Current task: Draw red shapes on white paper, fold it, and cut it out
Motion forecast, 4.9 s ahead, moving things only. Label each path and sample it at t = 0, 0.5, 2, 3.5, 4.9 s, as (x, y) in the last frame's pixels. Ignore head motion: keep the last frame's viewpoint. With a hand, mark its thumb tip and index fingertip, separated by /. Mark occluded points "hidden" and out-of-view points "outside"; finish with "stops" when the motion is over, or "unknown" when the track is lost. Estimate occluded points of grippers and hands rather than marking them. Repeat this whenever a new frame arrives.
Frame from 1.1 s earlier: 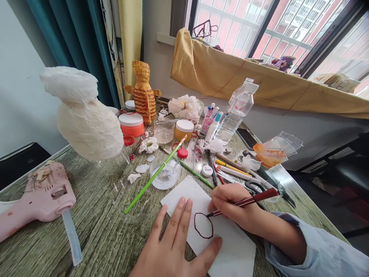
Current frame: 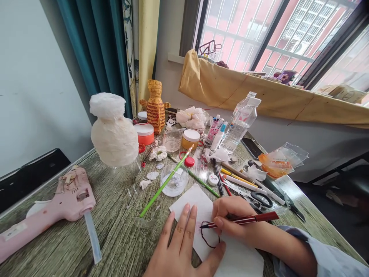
dark red marker pen: (240, 221) (241, 221) (239, 220) (258, 203) (257, 224)
left hand: (213, 268)/(231, 241) (213, 266)/(229, 238) (212, 261)/(226, 237) (208, 263)/(219, 248) (206, 273)/(225, 246)
right hand: (213, 220)/(223, 231) (211, 222)/(225, 231) (210, 218)/(220, 227) (235, 180)/(225, 186) (218, 220)/(242, 226)

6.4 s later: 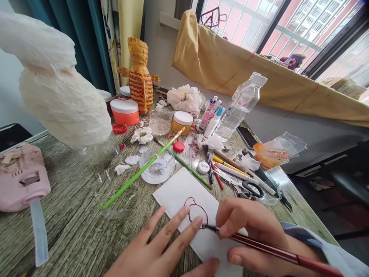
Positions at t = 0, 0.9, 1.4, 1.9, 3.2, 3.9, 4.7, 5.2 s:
dark red marker pen: (265, 249) (267, 250) (268, 249) (269, 247) (271, 246) (272, 240) (267, 226) (265, 223)
left hand: outside/(219, 263) (192, 271)/(213, 257) (194, 263)/(212, 242) (192, 267)/(215, 254) (194, 270)/(215, 257) (194, 266)/(216, 255) (192, 265)/(216, 259) (193, 266)/(215, 261)
right hand: (229, 255)/(228, 247) (221, 238)/(240, 260) (222, 240)/(244, 257) (223, 234)/(239, 254) (222, 236)/(237, 255) (222, 229)/(248, 244) (223, 215)/(251, 231) (225, 214)/(249, 231)

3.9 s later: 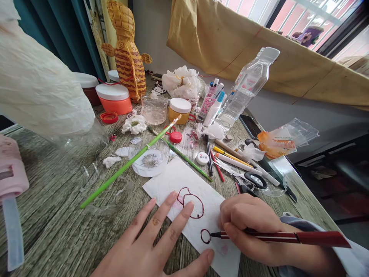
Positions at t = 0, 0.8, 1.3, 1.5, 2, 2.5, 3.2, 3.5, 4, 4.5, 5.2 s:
dark red marker pen: (277, 237) (272, 222) (269, 218) (272, 218) (268, 220) (274, 217) (275, 217) (275, 233) (272, 244) (270, 241) (272, 237)
left hand: (191, 259)/(214, 249) (189, 258)/(214, 253) (190, 259)/(213, 255) (189, 258)/(212, 252) (190, 262)/(213, 258) (189, 260)/(214, 254) (189, 258)/(212, 252) (192, 262)/(214, 253) (190, 252)/(213, 246) (181, 255)/(214, 251) (185, 259)/(213, 254)
right hand: (220, 224)/(249, 240) (222, 209)/(253, 227) (224, 208)/(251, 226) (225, 204)/(249, 225) (224, 205)/(253, 222) (227, 201)/(249, 223) (227, 202)/(247, 225) (222, 219)/(252, 240) (219, 229)/(246, 251) (219, 228)/(245, 249) (221, 224)/(252, 238)

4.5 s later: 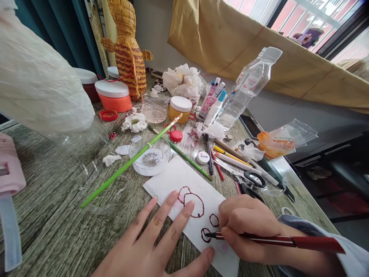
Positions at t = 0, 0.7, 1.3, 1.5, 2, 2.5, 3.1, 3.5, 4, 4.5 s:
dark red marker pen: (271, 240) (273, 236) (273, 233) (283, 221) (315, 219) (353, 215) hidden hidden (271, 227) (285, 244)
white paper napkin: (194, 212) (194, 212) (194, 213) (195, 212) (197, 217) (210, 227) (209, 210) (235, 219) (214, 210) (214, 210)
left hand: (182, 254)/(214, 250) (186, 258)/(213, 253) (189, 258)/(212, 246) (188, 260)/(212, 251) (193, 263)/(212, 231) outside (209, 243)/(204, 196) (199, 260)/(222, 260) (108, 211)/(87, 188) outside
right hand: (220, 228)/(246, 247) (222, 223)/(253, 236) (222, 221)/(251, 241) (233, 201)/(251, 224) (244, 176)/(245, 186) (267, 159)/(252, 168) (266, 269)/(236, 197) (253, 210)/(242, 203) (223, 180)/(218, 180) (228, 180)/(221, 182)

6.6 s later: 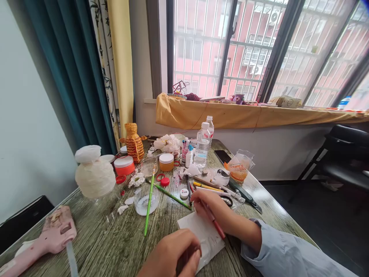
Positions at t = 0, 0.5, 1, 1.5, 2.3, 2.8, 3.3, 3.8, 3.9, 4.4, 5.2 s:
black-handled scissors: (224, 199) (219, 200) (214, 200) (212, 190) (196, 201) (199, 189) (198, 208) (197, 209) (197, 209) (197, 209) (194, 208)
small clear plastic sliver: hidden (206, 230) (194, 216) (186, 205) (185, 200) (180, 196) (178, 195) (182, 198) stops
left hand: (200, 253)/(195, 266) (206, 236)/(203, 248) (199, 210)/(195, 220) (192, 199)/(189, 207) (190, 199)/(189, 205) (183, 191)/(184, 196) (179, 192)/(179, 188) (183, 200)/(181, 190) (184, 202)/(181, 188) (188, 200)/(190, 196) (190, 198)/(189, 216)

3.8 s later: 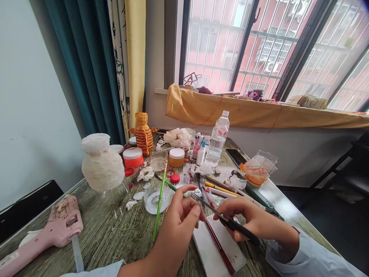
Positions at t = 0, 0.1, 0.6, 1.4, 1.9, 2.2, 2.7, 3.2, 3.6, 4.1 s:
black-handled scissors: (222, 218) (222, 218) (225, 219) (222, 219) (223, 219) (223, 216) (223, 194) (219, 188) (221, 198) (212, 198)
small clear plastic sliver: (197, 200) (197, 201) (203, 203) (202, 200) (204, 204) (203, 202) (202, 206) (205, 207) (201, 211) (206, 215)
left hand: (201, 203)/(195, 190) (202, 205)/(195, 187) (209, 205)/(208, 198) (211, 202)/(209, 223) (211, 204)/(209, 223) (211, 203)/(209, 223) (206, 207)/(204, 198) (206, 206)/(206, 209) (213, 209)/(204, 199) (211, 216)/(210, 217)
right hand: (227, 245)/(214, 222) (226, 244)/(214, 223) (233, 245)/(220, 228) (235, 243)/(218, 229) (235, 245)/(217, 230) (227, 241)/(215, 227) (215, 206)/(211, 195) (221, 200)/(212, 182) (217, 204)/(207, 192) (216, 205)/(207, 200)

